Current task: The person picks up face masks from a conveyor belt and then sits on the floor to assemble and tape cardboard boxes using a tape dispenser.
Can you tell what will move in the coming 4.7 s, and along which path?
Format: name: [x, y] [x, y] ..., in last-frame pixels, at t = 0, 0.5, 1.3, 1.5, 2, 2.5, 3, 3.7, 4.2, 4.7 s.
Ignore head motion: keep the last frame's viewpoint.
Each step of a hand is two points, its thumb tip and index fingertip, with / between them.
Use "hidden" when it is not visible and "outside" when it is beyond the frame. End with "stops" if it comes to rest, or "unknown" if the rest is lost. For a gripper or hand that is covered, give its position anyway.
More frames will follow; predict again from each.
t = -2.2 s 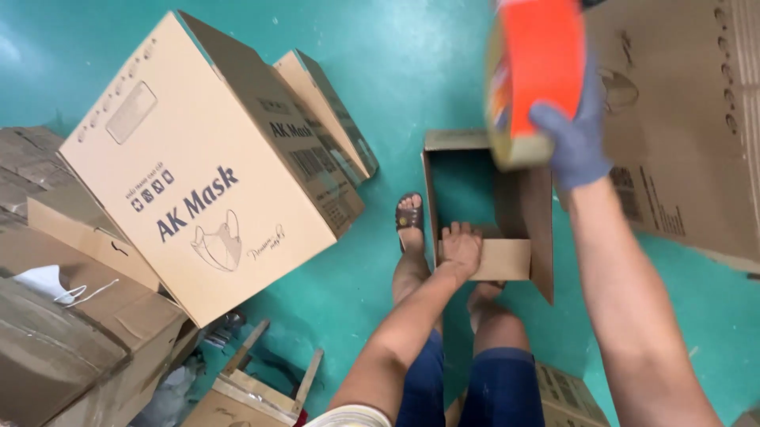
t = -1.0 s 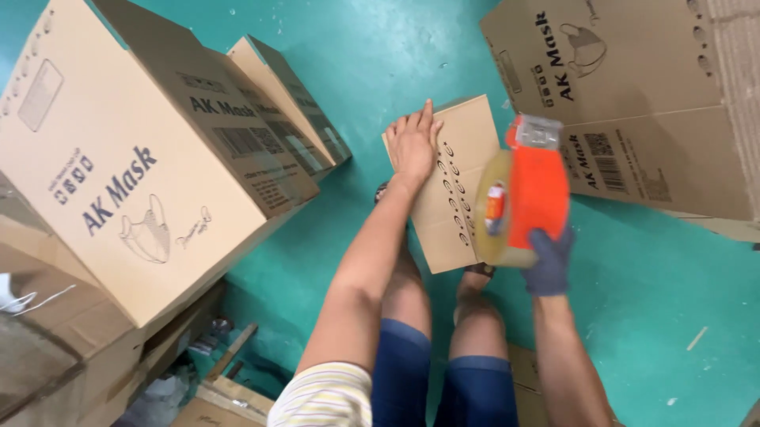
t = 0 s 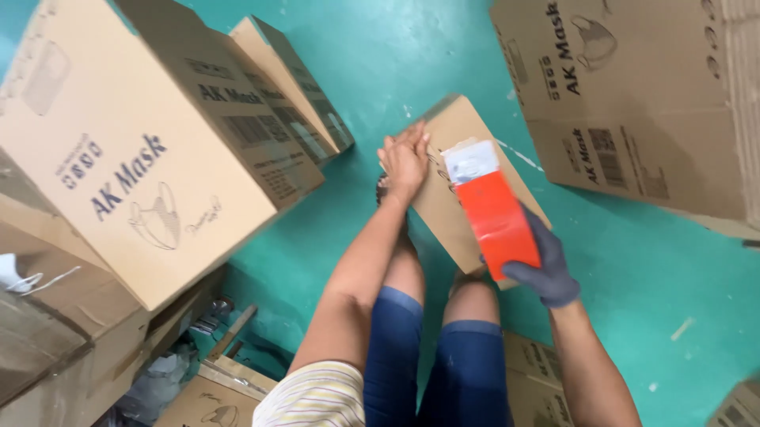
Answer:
orange tape dispenser with tape roll: [490, 216] [466, 206] [471, 204] [469, 212] [542, 296] [545, 309] [501, 272] [361, 247] [561, 297] [628, 307]
AK Mask cardboard box: [457, 187] [470, 177] [473, 179] [473, 183] [462, 179] [442, 161] [459, 172] [84, 158] [70, 191] [70, 191]
AK Mask cardboard box: hidden hidden hidden hidden hidden hidden hidden hidden [653, 94] [543, 148]
left hand: [427, 136]/[424, 123] [448, 136]/[450, 149] [428, 122]/[417, 100] [436, 127]/[431, 121] [427, 121]/[418, 109] [478, 250]/[514, 236] [493, 128]/[446, 83] [12, 375]/outside [662, 121]/[743, 96] [532, 187]/[530, 175]
right hand: [508, 261]/[518, 203] [477, 249]/[481, 187] [482, 227]/[484, 186] [482, 233]/[482, 193] [550, 326]/[548, 279] [537, 325]/[545, 280] [493, 237]/[501, 223] [363, 266]/[363, 194] [575, 299]/[565, 264] [602, 279]/[632, 261]

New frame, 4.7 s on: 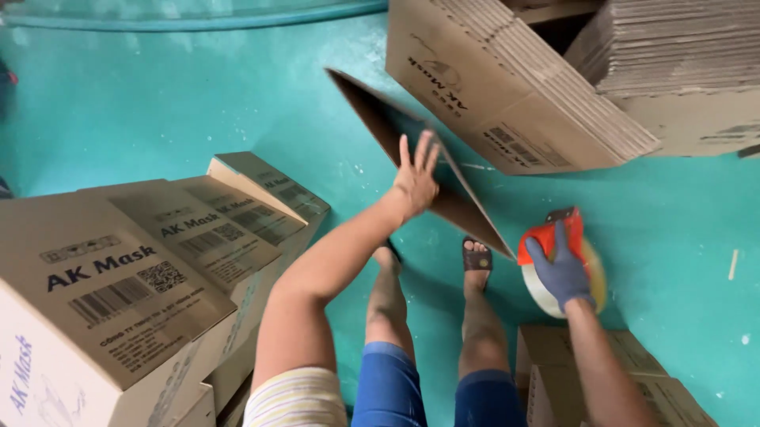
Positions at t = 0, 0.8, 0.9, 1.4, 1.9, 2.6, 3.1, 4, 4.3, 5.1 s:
orange tape dispenser with tape roll: [562, 261] [382, 120] [337, 101] [411, 194] [419, 200] [501, 245] [406, 249] [403, 250] [411, 249] [493, 306]
AK Mask cardboard box: [422, 160] [394, 199] [402, 205] [377, 205] [354, 208] [422, 210] [418, 208] [424, 206] [437, 200] [413, 206]
left hand: [426, 193]/[426, 183] [413, 251]/[412, 246] [414, 243]/[416, 235] [402, 249]/[374, 190] [305, 203]/[272, 181] [362, 185]/[349, 171] [361, 180]/[352, 169] [353, 172]/[358, 174] [365, 160]/[364, 161] [356, 174]/[350, 166]
right hand: [525, 244]/[555, 218] [370, 149]/[384, 90] [323, 127]/[338, 60] [415, 245]/[424, 174] [436, 231]/[438, 190] [495, 245]/[526, 229] [435, 280]/[429, 227] [420, 281]/[412, 227] [420, 267]/[418, 227] [502, 330]/[496, 283]

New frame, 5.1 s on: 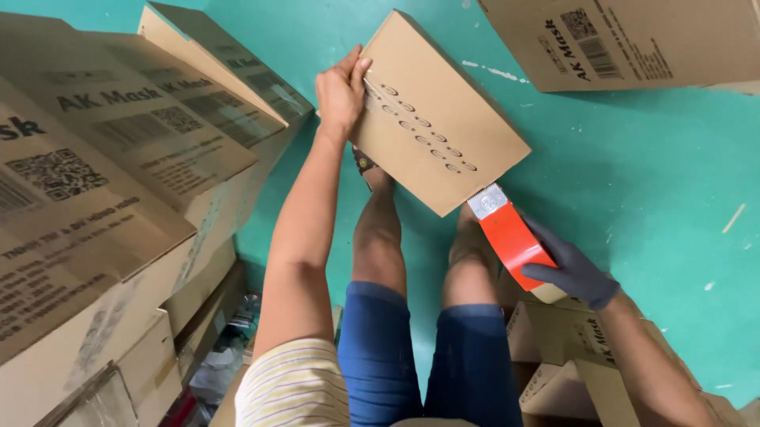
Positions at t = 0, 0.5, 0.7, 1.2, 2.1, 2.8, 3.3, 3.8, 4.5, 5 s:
orange tape dispenser with tape roll: [513, 241] [534, 253] [510, 215] [507, 218] [355, 309] [562, 268] [604, 184] [535, 188] [443, 136] [486, 147]
AK Mask cardboard box: [427, 116] [427, 101] [424, 106] [424, 99] outside stops
AK Mask cardboard box: hidden hidden hidden hidden hidden [569, 14] [461, 128] [408, 150] [416, 158] [392, 152]
left hand: [368, 58]/[359, 47] [451, 204]/[489, 182] [463, 202]/[487, 174] [400, 106]/[328, 35] [199, 400]/[180, 404] [552, 32]/[569, 6] [442, 189]/[445, 168] [428, 222]/[413, 219] [423, 206]/[401, 150] [360, 142]/[340, 115]
right hand: [522, 267]/[519, 216] [533, 283]/[537, 232] [485, 223]/[500, 183] [502, 183]/[506, 167] [367, 325]/[349, 239] [583, 260]/[566, 238] [521, 211]/[578, 149] [481, 184]/[524, 122] [457, 194]/[488, 111] [503, 188]/[517, 137]

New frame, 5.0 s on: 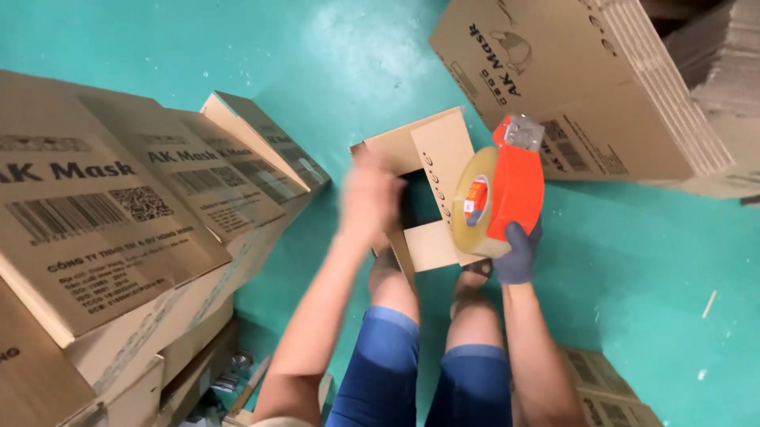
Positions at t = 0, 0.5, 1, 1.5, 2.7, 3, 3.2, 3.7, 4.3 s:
orange tape dispenser with tape roll: [501, 192] [558, 240] [541, 259] [465, 231] [473, 235] [468, 237] [472, 259] [518, 320] [504, 292]
AK Mask cardboard box: [422, 196] [442, 200] [460, 209] [458, 203] [473, 204] [469, 208] [467, 205] [465, 198] [450, 184]
left hand: [396, 185]/[381, 164] [425, 141]/[419, 121] [423, 154]/[418, 141] [419, 150]/[417, 139] [419, 132]/[416, 133] [435, 150]/[430, 142] [430, 150]/[425, 143] [439, 174]/[439, 148] [467, 272]/[485, 253]
right hand: [517, 224]/[525, 187] [560, 268]/[574, 233] [531, 255]/[569, 250] [486, 270]/[488, 218] [481, 260]/[485, 214] [474, 260]/[479, 220] [482, 287]/[485, 242] [525, 347]/[528, 302] [482, 304]/[496, 269]

